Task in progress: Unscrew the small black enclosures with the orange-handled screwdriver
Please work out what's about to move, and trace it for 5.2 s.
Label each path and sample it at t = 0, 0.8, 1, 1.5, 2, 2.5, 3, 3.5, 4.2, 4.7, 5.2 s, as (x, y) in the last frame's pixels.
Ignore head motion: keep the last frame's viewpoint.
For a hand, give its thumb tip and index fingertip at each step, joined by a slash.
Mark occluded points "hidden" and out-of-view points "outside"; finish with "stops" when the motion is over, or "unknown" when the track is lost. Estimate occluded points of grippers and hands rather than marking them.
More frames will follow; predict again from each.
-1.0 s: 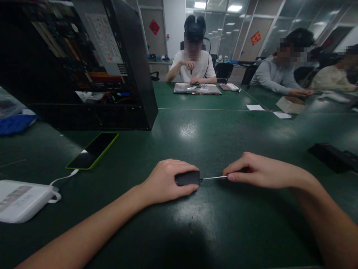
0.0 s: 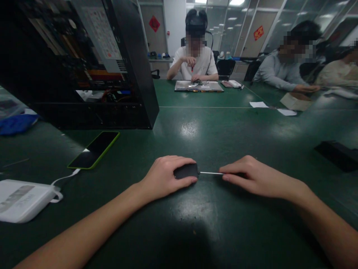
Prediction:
orange-handled screwdriver: (224, 174) (215, 175) (214, 174) (209, 173) (212, 171) (213, 171) (215, 171) (214, 170) (211, 171) stops
small black enclosure with green circuit board: (185, 171) (184, 172) (184, 172) (184, 171) (186, 170) (188, 161) (189, 161) (189, 160) (189, 161) (192, 163) (193, 164)
flat black enclosure lid: (185, 170) (183, 170) (183, 171) (183, 170) (186, 168) (188, 159) (188, 159) (188, 158) (188, 159) (192, 161) (192, 162)
left hand: (195, 180)/(196, 164) (195, 182)/(194, 166) (194, 182)/(193, 165) (188, 182)/(192, 165) (186, 182)/(191, 165) (188, 168)/(188, 155) (189, 168)/(189, 155) (189, 168)/(189, 156) (188, 168)/(190, 155) (190, 172)/(192, 157) (192, 173)/(193, 157)
right hand: (223, 180)/(222, 186) (215, 180)/(208, 180) (215, 179)/(209, 179) (209, 178)/(203, 176) (211, 176)/(206, 174) (213, 177)/(208, 175) (217, 175)/(211, 174) (216, 175)/(210, 173) (215, 179)/(213, 173) (209, 180)/(205, 176) (212, 176)/(207, 175)

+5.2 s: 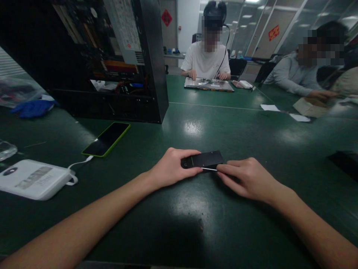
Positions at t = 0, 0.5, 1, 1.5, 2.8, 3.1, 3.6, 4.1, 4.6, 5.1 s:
orange-handled screwdriver: (218, 170) (218, 171) (235, 167) (229, 157) (231, 164) stops
small black enclosure with green circuit board: (202, 161) (202, 161) (202, 164) (202, 165) (200, 168) (200, 169) (258, 169) outside outside outside
flat black enclosure lid: (202, 159) (202, 159) (202, 162) (202, 163) (192, 153) (193, 152) (189, 154) (191, 154) (189, 155) (193, 158)
left hand: (201, 170)/(203, 155) (201, 170)/(202, 155) (201, 173)/(202, 158) (199, 172)/(200, 158) (184, 152)/(187, 151) (187, 152)/(191, 149) (184, 146)/(188, 138) (189, 153)/(189, 149) (186, 153)/(188, 151) (189, 151)/(189, 150)
right hand: (221, 175)/(215, 174) (220, 176)/(215, 174) (237, 171)/(231, 168) (227, 160)/(222, 156) (210, 178)/(204, 154) (202, 178)/(199, 153) (256, 174)/(249, 151) outside outside (207, 139)/(203, 139)

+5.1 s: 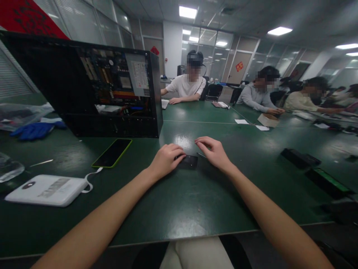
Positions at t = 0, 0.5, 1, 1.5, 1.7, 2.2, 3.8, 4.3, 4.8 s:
flat black enclosure lid: (188, 161) (188, 158) (206, 160) (331, 180) (327, 180) (323, 181) hidden hidden hidden
small black enclosure: (294, 158) (294, 158) (294, 158) (294, 158) (294, 158) (294, 158) (295, 158) (277, 148) (199, 163)
left hand: (185, 156)/(185, 156) (189, 159)/(192, 155) (189, 159)/(191, 156) (189, 158)/(193, 157) (189, 159)/(193, 158) (189, 161)/(193, 160) (190, 163)/(195, 163) (190, 163)/(195, 162) (194, 166)/(197, 155)
right hand: (197, 144)/(195, 146) (194, 155)/(188, 157) (212, 169)/(208, 163) (332, 176)/(332, 175) (327, 177)/(326, 176) (325, 178)/(324, 176) (299, 153)/(308, 156) (274, 148)/(284, 148) (205, 171)/(206, 164)

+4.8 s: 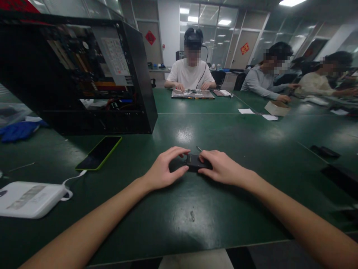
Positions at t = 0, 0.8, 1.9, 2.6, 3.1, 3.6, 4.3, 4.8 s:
orange-handled screwdriver: (200, 149) (200, 149) (219, 152) (203, 145) (202, 147) (206, 148) (203, 152) (204, 153)
small black enclosure: (195, 162) (198, 167) (197, 166) (195, 167) (194, 168) (192, 167) stops
left hand: (187, 167)/(191, 154) (191, 170)/(194, 159) (192, 171)/(192, 158) (192, 171)/(193, 160) (191, 172)/(193, 161) (190, 172)/(192, 161) stops
right hand: (201, 171)/(202, 164) (216, 171)/(212, 162) (236, 141)/(230, 141) (200, 146)/(203, 147) (190, 142)/(200, 143) (199, 151)/(203, 155) (199, 152)/(193, 156) (202, 156)/(195, 160)

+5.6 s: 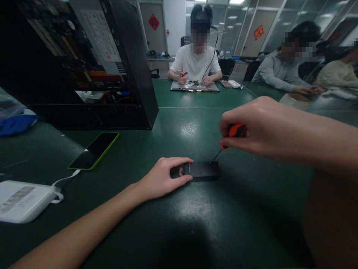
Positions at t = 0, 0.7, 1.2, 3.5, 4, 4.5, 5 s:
orange-handled screwdriver: (226, 142) (221, 142) (222, 141) (216, 136) (217, 138) (223, 148) (220, 149)
small black enclosure: (197, 171) (196, 171) (197, 171) (211, 176) (211, 176) (211, 176) (206, 169)
right hand: (223, 143)/(226, 144) (221, 142)/(225, 145) (217, 142)/(220, 142) (205, 129)/(208, 126) (206, 130)/(208, 126) (219, 150)/(207, 144) (214, 140)/(205, 141)

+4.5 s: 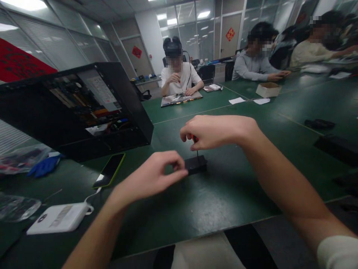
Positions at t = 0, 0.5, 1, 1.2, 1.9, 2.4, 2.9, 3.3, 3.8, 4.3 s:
orange-handled screwdriver: (196, 143) (195, 145) (197, 141) (197, 143) (194, 150) (222, 148) (221, 152) (221, 151) (220, 152) (213, 158)
left hand: (188, 163)/(186, 154) (202, 166)/(199, 158) (202, 167)/(199, 159) (202, 167)/(199, 159) (202, 170)/(200, 161) (200, 171)/(198, 161) stops
right hand: (192, 146)/(185, 144) (189, 140)/(185, 142) (194, 137)/(190, 141) (200, 141)/(189, 143) (190, 147)/(190, 145) (221, 154)/(215, 154) (220, 156)/(216, 157) (219, 156)/(216, 157) (218, 155)/(216, 155) (211, 161)/(212, 164)

